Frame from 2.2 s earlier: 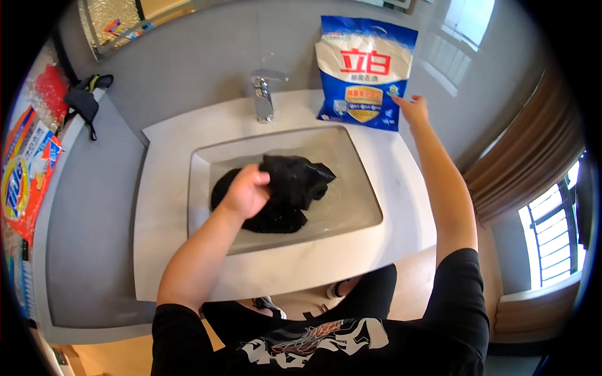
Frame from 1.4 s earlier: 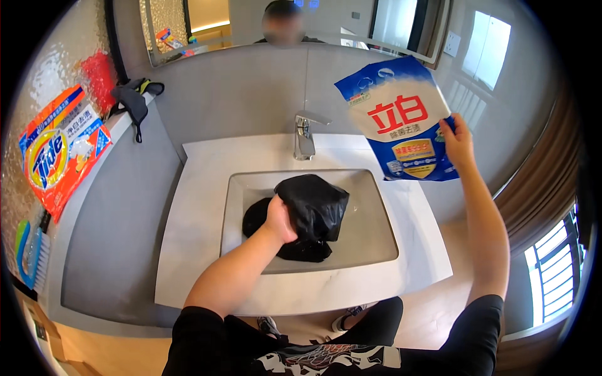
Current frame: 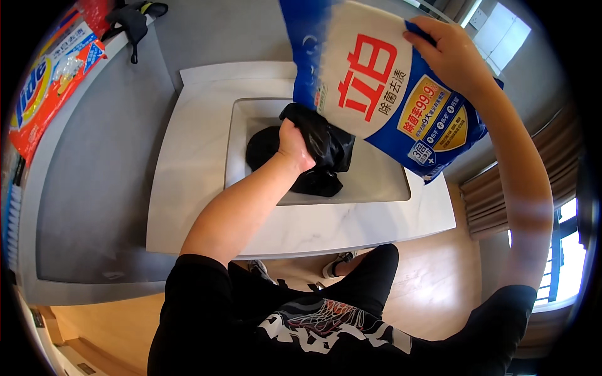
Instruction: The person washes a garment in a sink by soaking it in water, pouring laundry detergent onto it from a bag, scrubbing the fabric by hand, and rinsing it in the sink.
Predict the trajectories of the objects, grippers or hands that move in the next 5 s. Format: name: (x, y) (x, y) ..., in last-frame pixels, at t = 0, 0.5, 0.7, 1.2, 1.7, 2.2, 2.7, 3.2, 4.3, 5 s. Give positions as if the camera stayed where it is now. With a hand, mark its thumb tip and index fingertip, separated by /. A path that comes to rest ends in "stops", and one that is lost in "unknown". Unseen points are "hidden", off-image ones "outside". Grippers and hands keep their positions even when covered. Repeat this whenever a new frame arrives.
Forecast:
black garment: (318, 150) (319, 147) (312, 144) (282, 153) (300, 164) (306, 160) (310, 165) (303, 179) (300, 178) (296, 183)
blue and white detergent bag: (384, 86) (388, 83) (393, 85) (414, 88) (403, 83) stops
left hand: (304, 110)/(325, 109) (303, 109)/(320, 109) (295, 106)/(317, 104) (265, 109)/(280, 117) (291, 132)/(300, 143) (287, 125)/(315, 130) (292, 128)/(314, 135) (298, 162)/(288, 144) (304, 156)/(305, 155) (307, 134)/(311, 143)
right hand: (411, 38)/(406, 28) (419, 37)/(416, 32) (430, 48)/(428, 46) (459, 83)/(459, 85) (435, 98)/(432, 99) (382, 110)/(383, 102) (339, 152)/(332, 146) (332, 167)/(328, 153) (330, 166)/(325, 158) (310, 152)/(310, 151)

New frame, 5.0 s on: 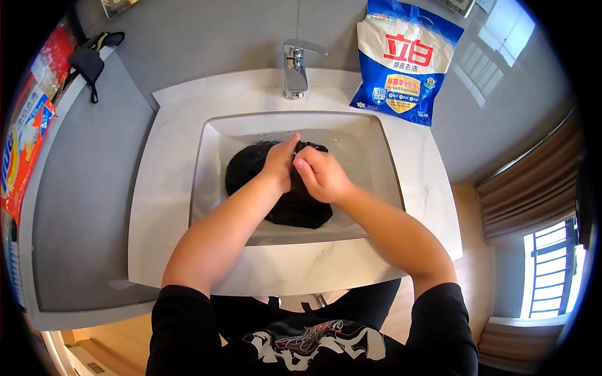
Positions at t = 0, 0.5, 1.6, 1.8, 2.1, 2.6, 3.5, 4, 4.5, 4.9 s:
black garment: (287, 196) (302, 201) (294, 189) (296, 182) (314, 195) (305, 183) (311, 180) (303, 198) (310, 198) (310, 183)
left hand: (298, 136)/(305, 146) (307, 138)/(319, 141) (298, 166)/(296, 163) (293, 144)/(298, 142) (309, 137)/(319, 145) (325, 159)/(326, 147) (312, 130)/(320, 125) (306, 124)/(319, 134) (308, 121)/(323, 135) (337, 148)/(330, 131)
right hand: (298, 160)/(299, 158) (305, 139)/(313, 147) (320, 167)/(333, 163) (317, 149)/(326, 151) (313, 133)/(317, 146) (347, 113)/(342, 120) (338, 116)/(345, 122) (301, 154)/(311, 156) (308, 139)/(317, 151) (333, 121)/(332, 121)

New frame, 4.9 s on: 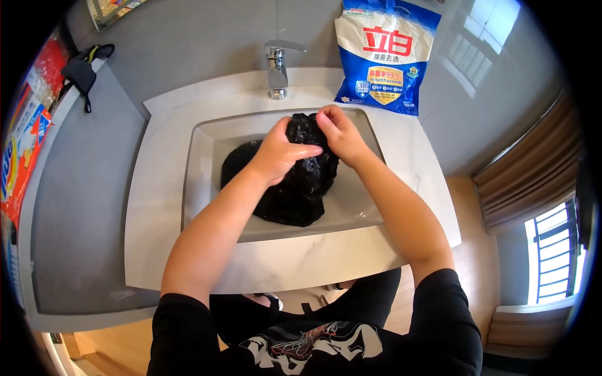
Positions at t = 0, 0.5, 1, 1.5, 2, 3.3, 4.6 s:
black garment: (296, 179) (294, 168) (299, 184) (297, 195) (296, 172) (295, 165) (299, 183)
left hand: (319, 141)/(313, 126) (276, 120)/(282, 120) (298, 119)/(306, 125) (298, 123)/(311, 130) (284, 114)/(293, 114) (283, 113)/(294, 111) (307, 176)/(310, 157)
right hand: (315, 117)/(315, 117) (317, 124)/(318, 118) (303, 120)/(311, 133) (290, 133)/(298, 141) (315, 137)/(316, 123) (338, 107)/(311, 111) (325, 117)/(312, 112)

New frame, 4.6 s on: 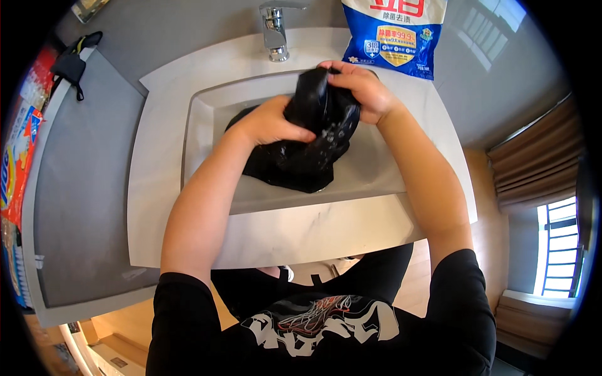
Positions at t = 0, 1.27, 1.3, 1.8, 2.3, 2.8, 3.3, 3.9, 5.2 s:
black garment: (303, 149) (292, 142) (293, 145) (303, 136) (294, 153) (301, 133) (296, 157) (304, 146) (309, 152)
left hand: (312, 141)/(315, 120) (273, 85)/(290, 89) (271, 88)/(287, 91) (286, 93)/(284, 93) (292, 78)/(296, 92) (274, 89)/(276, 83) (292, 89)/(301, 96) (302, 84)/(305, 90) (303, 83)/(317, 92)
right hand: (329, 77)/(315, 71) (299, 105)/(302, 96) (289, 111)/(293, 98) (327, 95)/(326, 88) (284, 128)/(298, 117) (322, 87)/(319, 77) (280, 106)/(295, 108) (321, 73)/(333, 74) (304, 76)/(310, 90)

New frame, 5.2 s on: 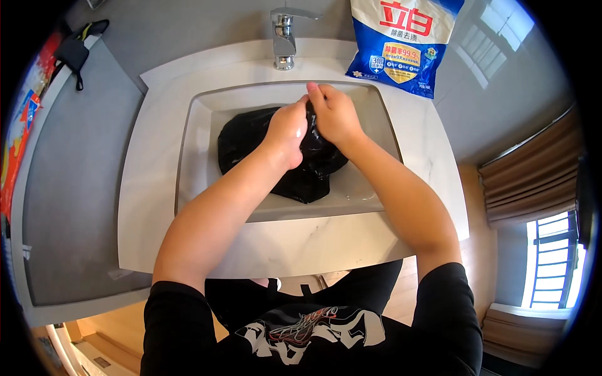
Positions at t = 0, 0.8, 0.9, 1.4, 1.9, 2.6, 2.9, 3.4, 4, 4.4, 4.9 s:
black garment: (307, 164) (284, 164) (286, 164) (291, 148) (284, 160) (285, 157) (288, 142) (285, 136) (280, 131) (283, 146) (287, 141)
left hand: (305, 94)/(317, 104) (291, 148)/(268, 114) (286, 151)/(273, 119) (279, 113)/(269, 104) (275, 165)/(273, 125) (268, 186)/(281, 136) (281, 182)/(289, 133) (273, 145)/(281, 114) (269, 122)/(256, 104) (276, 203)/(269, 163) (273, 164)/(272, 145)
right hand: (308, 86)/(311, 102) (299, 166)/(304, 123) (299, 169)/(304, 127) (317, 126)/(314, 107) (297, 167)/(296, 117) (331, 183)/(308, 153) (313, 174)/(292, 131) (319, 144)/(304, 120) (294, 132)/(294, 106) (311, 182)/(294, 122) (300, 161)/(297, 122)

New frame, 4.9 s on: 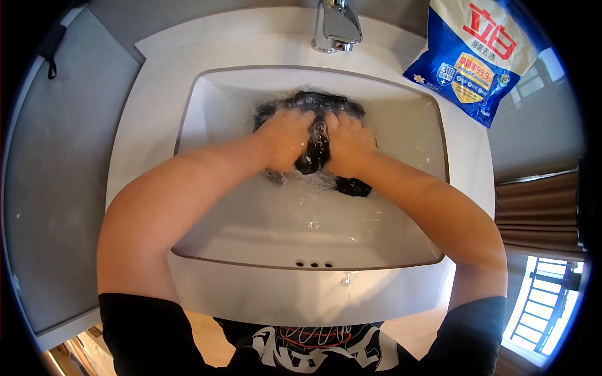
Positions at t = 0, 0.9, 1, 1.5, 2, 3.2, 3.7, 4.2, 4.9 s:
black garment: (315, 139) (314, 125) (319, 121) (315, 129) (322, 122) (331, 123) (330, 120) (328, 114) (329, 124)
left hand: (294, 165)/(296, 140) (290, 163)/(287, 98) (294, 165)/(295, 100) (307, 150)/(302, 111) (308, 147)/(310, 120) (317, 146)/(326, 115) (303, 146)/(277, 109) (347, 125)/(314, 100) (332, 148)/(321, 109)
right hand: (327, 167)/(331, 118) (343, 169)/(336, 106) (345, 162)/(337, 103) (336, 142)/(332, 112) (343, 140)/(334, 109) (343, 136)/(342, 115) (355, 149)/(375, 104) (332, 144)/(349, 89) (341, 138)/(332, 121)

